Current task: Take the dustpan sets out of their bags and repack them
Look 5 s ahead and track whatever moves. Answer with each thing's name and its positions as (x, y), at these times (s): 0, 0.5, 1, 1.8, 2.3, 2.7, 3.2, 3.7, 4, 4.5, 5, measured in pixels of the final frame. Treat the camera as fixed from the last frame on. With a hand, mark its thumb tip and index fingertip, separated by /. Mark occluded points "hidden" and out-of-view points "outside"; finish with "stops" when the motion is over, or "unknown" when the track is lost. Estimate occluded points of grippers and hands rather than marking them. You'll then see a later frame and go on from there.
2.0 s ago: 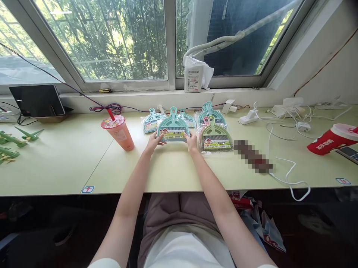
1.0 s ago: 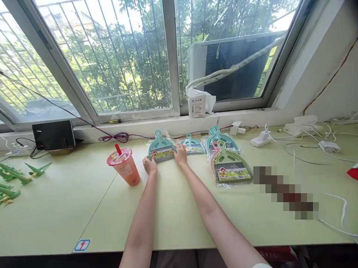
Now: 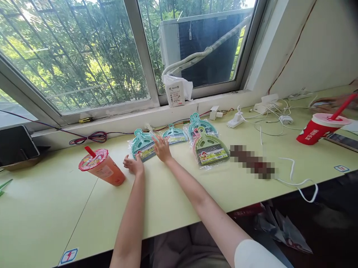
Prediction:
green dustpan: (210, 150) (210, 150) (207, 149) (161, 152) (154, 147) (158, 148) (157, 151) (165, 146) (166, 145) (162, 144) (141, 144)
green hand brush: (209, 147) (209, 147) (206, 147) (161, 151) (153, 146) (158, 147) (157, 151) (165, 145) (165, 145) (162, 143) (143, 145)
colorful paper label: (213, 157) (213, 157) (210, 157) (166, 160) (162, 154) (165, 154) (166, 156) (173, 152) (173, 151) (171, 151) (172, 160)
clear plastic bag: (210, 152) (210, 152) (208, 152) (162, 155) (155, 150) (159, 150) (154, 152) (142, 145) (129, 147) (129, 155) (129, 155)
left hand: (137, 155)/(128, 155) (160, 157)/(162, 153) (159, 158)/(164, 157) (154, 152)/(153, 149) (148, 151)/(148, 147) (150, 151)/(152, 148) (142, 150)/(147, 148) (148, 152)/(150, 151) (136, 152)/(138, 150) (150, 149)/(160, 149) (133, 154)/(138, 151)
right hand: (154, 146)/(152, 138) (202, 137)/(199, 135) (218, 148)/(222, 147) (175, 146)/(174, 141) (169, 152)/(170, 151) (170, 150)/(171, 148) (167, 152)/(170, 149) (174, 147)/(176, 143) (175, 147)/(177, 144) (173, 147)/(175, 144) (175, 158)/(170, 147)

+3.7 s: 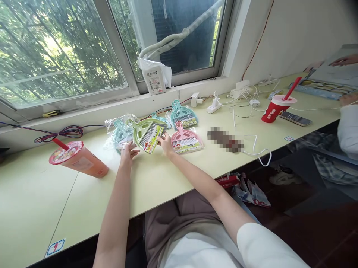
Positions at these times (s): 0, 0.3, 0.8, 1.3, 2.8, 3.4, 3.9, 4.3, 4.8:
green dustpan: (147, 134) (147, 133) (143, 133) (120, 134) (135, 147) (142, 151) (138, 148) (144, 146) (147, 149)
green hand brush: (146, 133) (146, 133) (143, 132) (122, 135) (146, 157) (149, 163) (142, 153) (145, 146) (148, 150)
colorful paper label: (154, 139) (154, 138) (152, 138) (155, 147) hidden hidden hidden hidden hidden
clear plastic bag: (120, 133) (105, 137) (102, 143) stops
left hand: (130, 142)/(132, 141) (117, 143)/(119, 141) (131, 139)/(142, 138) (112, 144)/(118, 141) unknown
right hand: (156, 135)/(158, 130) (156, 134)/(158, 132) (154, 134)/(156, 131) (158, 145)/(153, 135) (143, 148)/(150, 148) (152, 152)/(152, 149) (150, 144)/(149, 143) (153, 139)/(153, 133) (151, 142)/(152, 142)

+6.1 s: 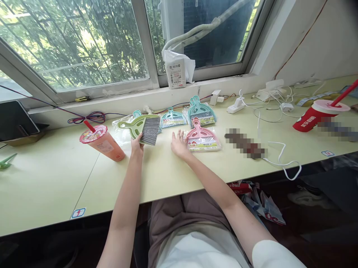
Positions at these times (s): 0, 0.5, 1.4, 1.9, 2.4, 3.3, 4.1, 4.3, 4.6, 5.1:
green dustpan: (143, 127) (147, 128) (145, 129) (154, 129) (158, 129) stops
green hand brush: (145, 128) (149, 130) (147, 130) (153, 129) (158, 129) stops
colorful paper label: hidden hidden (160, 157) (163, 134) (167, 135) stops
clear plastic bag: (122, 128) (122, 128) (122, 128) (122, 128) (122, 128) (122, 128) (122, 128) (124, 129) (126, 129) (137, 122)
left hand: (142, 132)/(140, 128) (146, 133)/(140, 128) (143, 133)/(138, 129) (156, 134)/(149, 130) (161, 138)/(152, 128) (158, 136)/(150, 129) (145, 129)/(148, 132) unknown
right hand: (174, 144)/(172, 132) (166, 147)/(165, 139) (161, 159)/(155, 151) (167, 131)/(166, 135) (169, 133)/(174, 135) (167, 134)/(165, 134) (168, 133)/(169, 132) stops

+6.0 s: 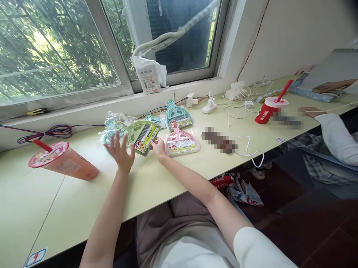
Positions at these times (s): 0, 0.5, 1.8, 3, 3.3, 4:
green dustpan: (142, 136) (135, 138) (140, 133) (128, 138) (137, 139) (141, 135)
green hand brush: (141, 135) (134, 136) (139, 132) (128, 136) (136, 137) (140, 133)
colorful paper label: (148, 140) (143, 142) (147, 139) (135, 146) (140, 147) (143, 143)
clear plastic bag: (118, 128) (115, 130) (139, 132) (130, 141) (138, 141) (141, 138)
left hand: (130, 145)/(122, 135) (117, 140)/(114, 134) (142, 144)/(143, 141) (123, 148)/(122, 145) (132, 153)/(132, 151) (130, 147)/(133, 144)
right hand: (147, 139)/(149, 138) (143, 142)/(146, 140) (147, 140)/(150, 139) (148, 138)/(142, 134) (147, 137)/(147, 138) unknown

